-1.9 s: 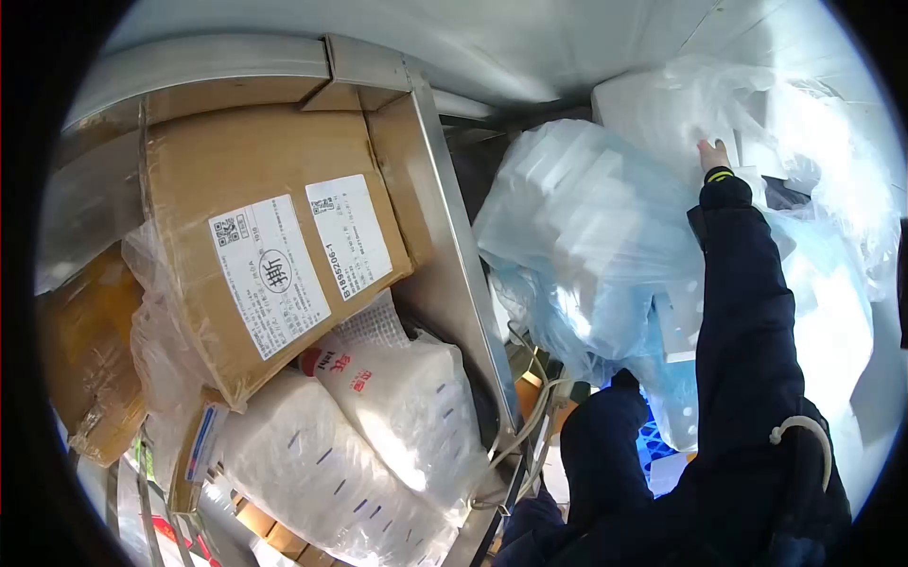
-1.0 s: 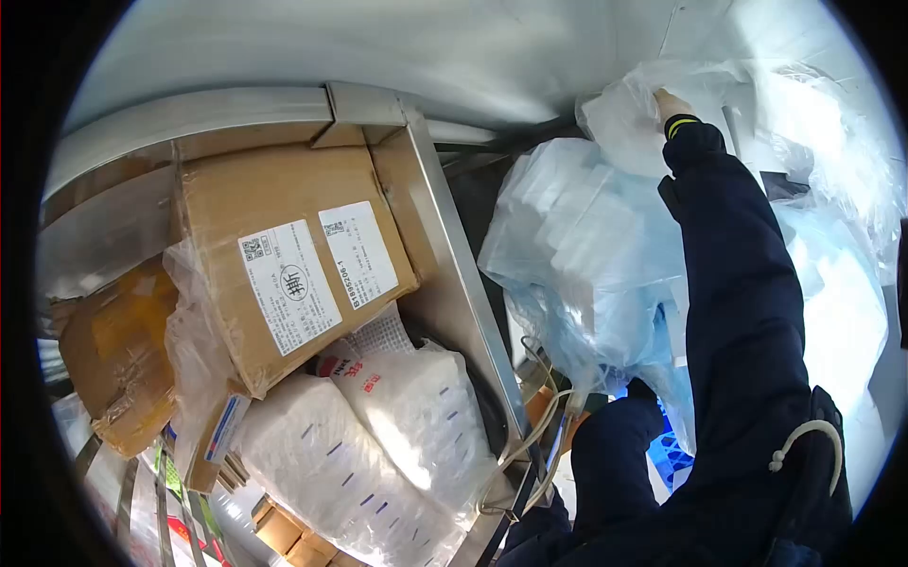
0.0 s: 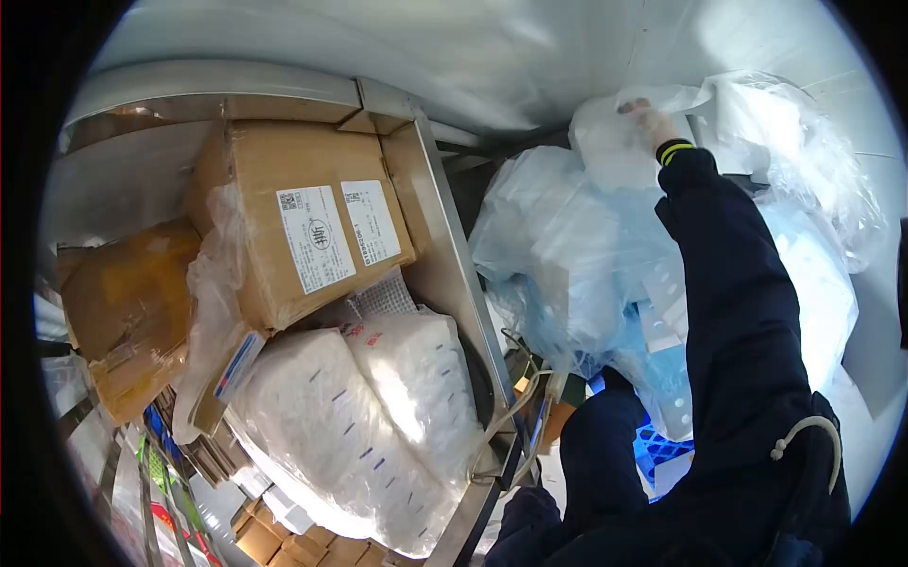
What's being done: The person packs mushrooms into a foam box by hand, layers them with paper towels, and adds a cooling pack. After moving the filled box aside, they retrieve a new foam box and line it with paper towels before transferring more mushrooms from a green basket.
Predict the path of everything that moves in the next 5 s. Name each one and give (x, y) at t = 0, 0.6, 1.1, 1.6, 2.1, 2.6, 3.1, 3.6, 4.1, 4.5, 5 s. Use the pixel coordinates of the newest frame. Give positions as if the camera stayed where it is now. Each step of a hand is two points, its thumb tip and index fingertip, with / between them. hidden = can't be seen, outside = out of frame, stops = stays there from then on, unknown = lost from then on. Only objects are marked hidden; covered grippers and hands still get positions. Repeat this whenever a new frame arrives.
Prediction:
white foam box: (616, 142) (829, 185) outside outside outside outside outside outside outside outside outside
clear plastic bag: (638, 130) (703, 167) hidden hidden hidden hidden hidden hidden hidden hidden hidden
left hand: outside/(343, 547) outside outside outside outside outside outside outside outside outside outside
right hand: (623, 134)/(619, 114) (872, 220)/(881, 199) outside outside outside outside outside outside outside outside outside

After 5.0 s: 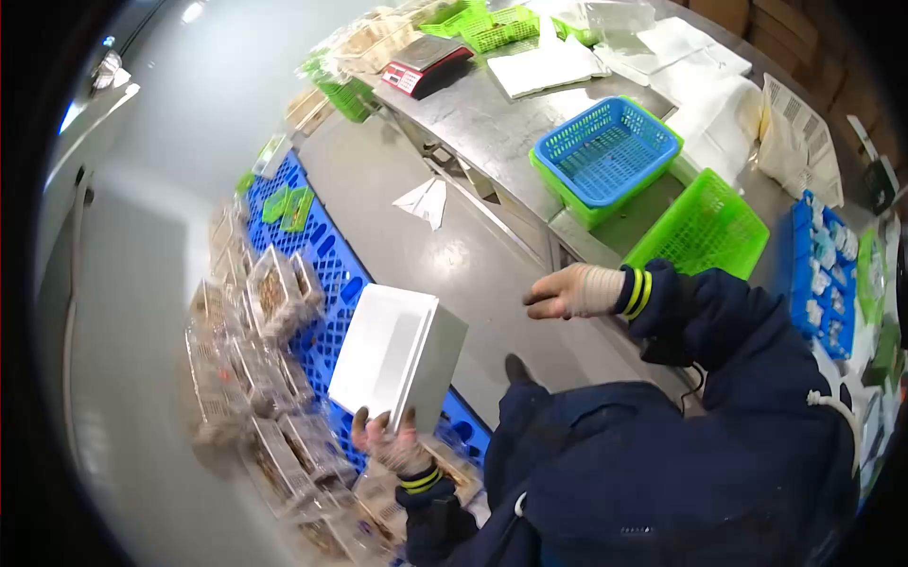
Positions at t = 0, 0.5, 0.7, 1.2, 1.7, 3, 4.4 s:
white foam box: (397, 357) (452, 117) (471, 106) hidden hidden hidden (481, 118)
left hand: (415, 405)/(393, 414) (456, 123)/(439, 112) (538, 119)/(534, 104) (685, 472)/(685, 473) outside unknown
right hand: (538, 314)/(535, 309) (573, 196)/(573, 204) (601, 236)/(602, 237) (648, 488)/(642, 480) outside unknown

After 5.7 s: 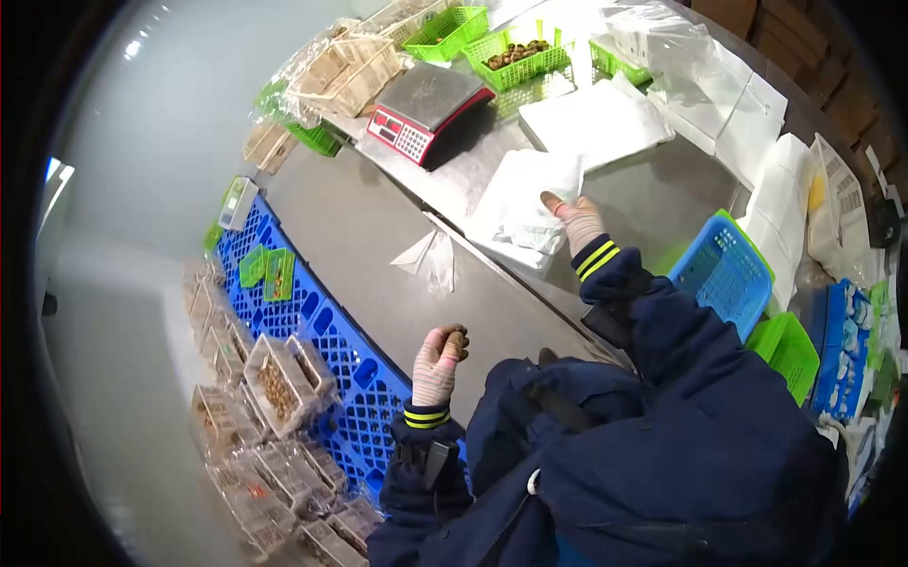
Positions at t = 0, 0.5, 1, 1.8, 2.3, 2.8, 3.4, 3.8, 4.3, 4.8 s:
white foam box: (519, 220) (536, 215) (534, 211) (533, 207) (534, 210) (546, 207) (544, 225) stops
white cooling pack: (531, 201) (545, 197) (535, 204) (534, 204) (531, 203) (540, 217) stops
long white paper sheet: (749, 128) (749, 128) (749, 128) (749, 128) (749, 128) (749, 128) (749, 128) (744, 125) (691, 124) (538, 155)
left hand: (457, 336)/(463, 329) (514, 189)/(506, 178) (517, 185)/(514, 168) (519, 182)/(515, 168) (519, 183)/(514, 169) (531, 184)/(532, 171) (538, 268)/(564, 243) (539, 263)/(565, 245) (570, 225)/(578, 198) (430, 112)/(438, 112)
right hand: (543, 200)/(549, 204) (524, 220)/(546, 197) (552, 195)/(582, 178) (523, 198)/(550, 194) (538, 204)/(565, 182) (530, 229)/(544, 212) (772, 205)/(772, 206) (727, 155)/(733, 159) (675, 149)/(677, 155) (656, 197)/(652, 193)

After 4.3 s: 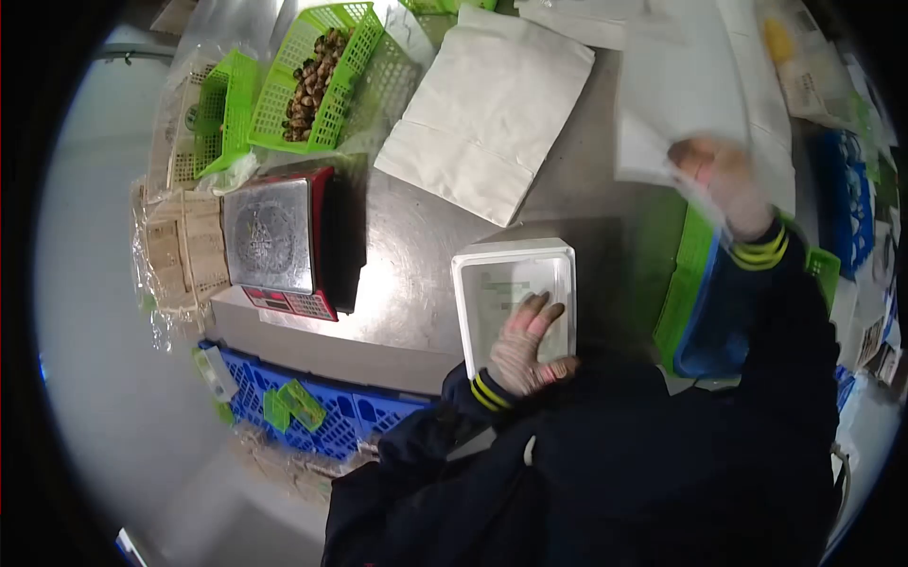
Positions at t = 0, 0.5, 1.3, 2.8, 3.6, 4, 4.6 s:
long white paper sheet: (678, 92) (459, 247) (327, 301) (375, 211) stops
left hand: (575, 365)/(559, 306) (291, 291)/(296, 270) (277, 467)/(271, 444) (376, 245)/(346, 228) (466, 252)/(470, 236) (519, 150)/(503, 113) (459, 146)/(464, 148)
right hand: (673, 164)/(670, 160) (689, 329)/(676, 305) (494, 146)/(491, 138) (525, 100)/(535, 98) (552, 100)/(561, 94) (538, 93)/(546, 73) (496, 137)/(492, 123)

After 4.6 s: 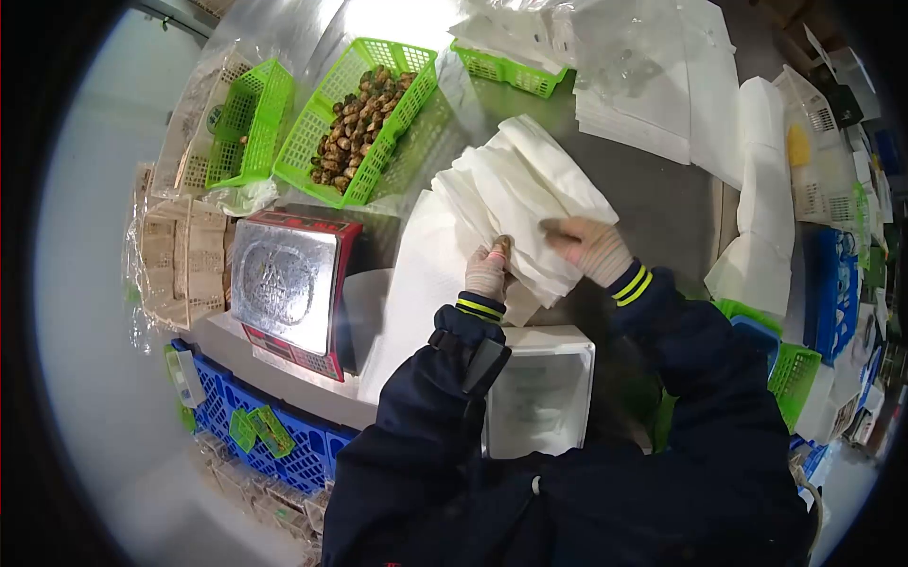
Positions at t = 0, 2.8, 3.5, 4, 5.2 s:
soft white paper towel: hidden (528, 249) (616, 217) (550, 481) (531, 361)
left hand: (502, 236)/(504, 237) (475, 246)/(485, 248) (393, 257)/(413, 231) (501, 415)/(558, 390) (535, 394)/(541, 367)
right hand: (550, 244)/(544, 225) (655, 154)/(675, 123) (821, 90)/(811, 90) (553, 474)/(534, 452) (554, 362)/(560, 356)

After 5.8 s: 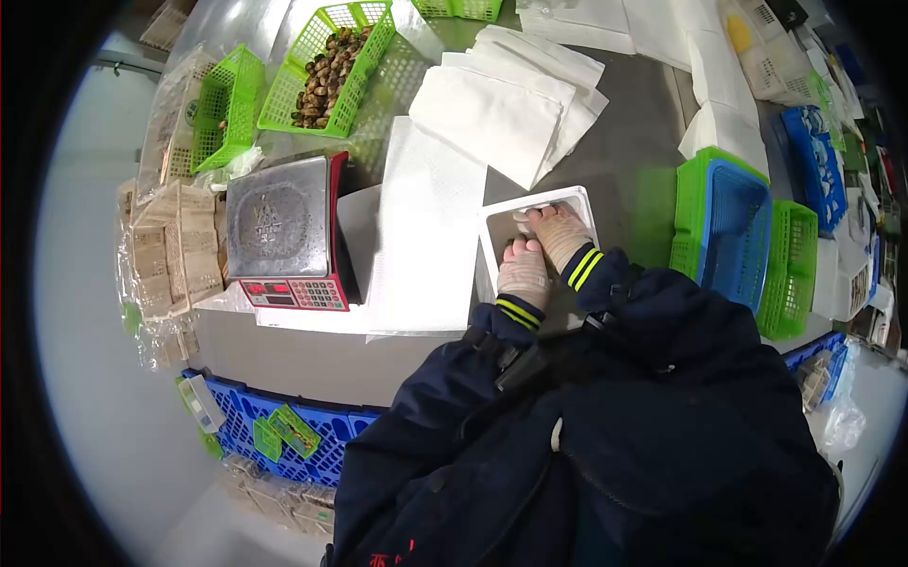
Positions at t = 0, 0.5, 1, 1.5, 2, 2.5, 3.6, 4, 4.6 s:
long white paper sheet: (428, 234) (428, 234) (428, 234) (428, 234) (426, 231) (416, 249) (413, 249) (410, 265) (441, 236)
soft white paper towel: (525, 223) hidden hidden hidden (533, 237) (532, 230) (508, 234) (508, 234) hidden
left hand: (541, 273)/(534, 242) (541, 243)/(528, 215) (536, 231)/(530, 220) (536, 233)/(529, 221) (404, 315)/(390, 319) (387, 337)/(369, 334) (477, 305)/(474, 291) (403, 334)/(406, 339) (289, 397)/(303, 405)
right hand: (537, 233)/(533, 210) (544, 234)/(541, 213) (543, 230)/(546, 220) (544, 230)/(546, 221) (577, 232)/(571, 216) (525, 258)/(518, 235) (547, 246)/(530, 228) (517, 260)/(503, 246) (604, 190)/(598, 170)

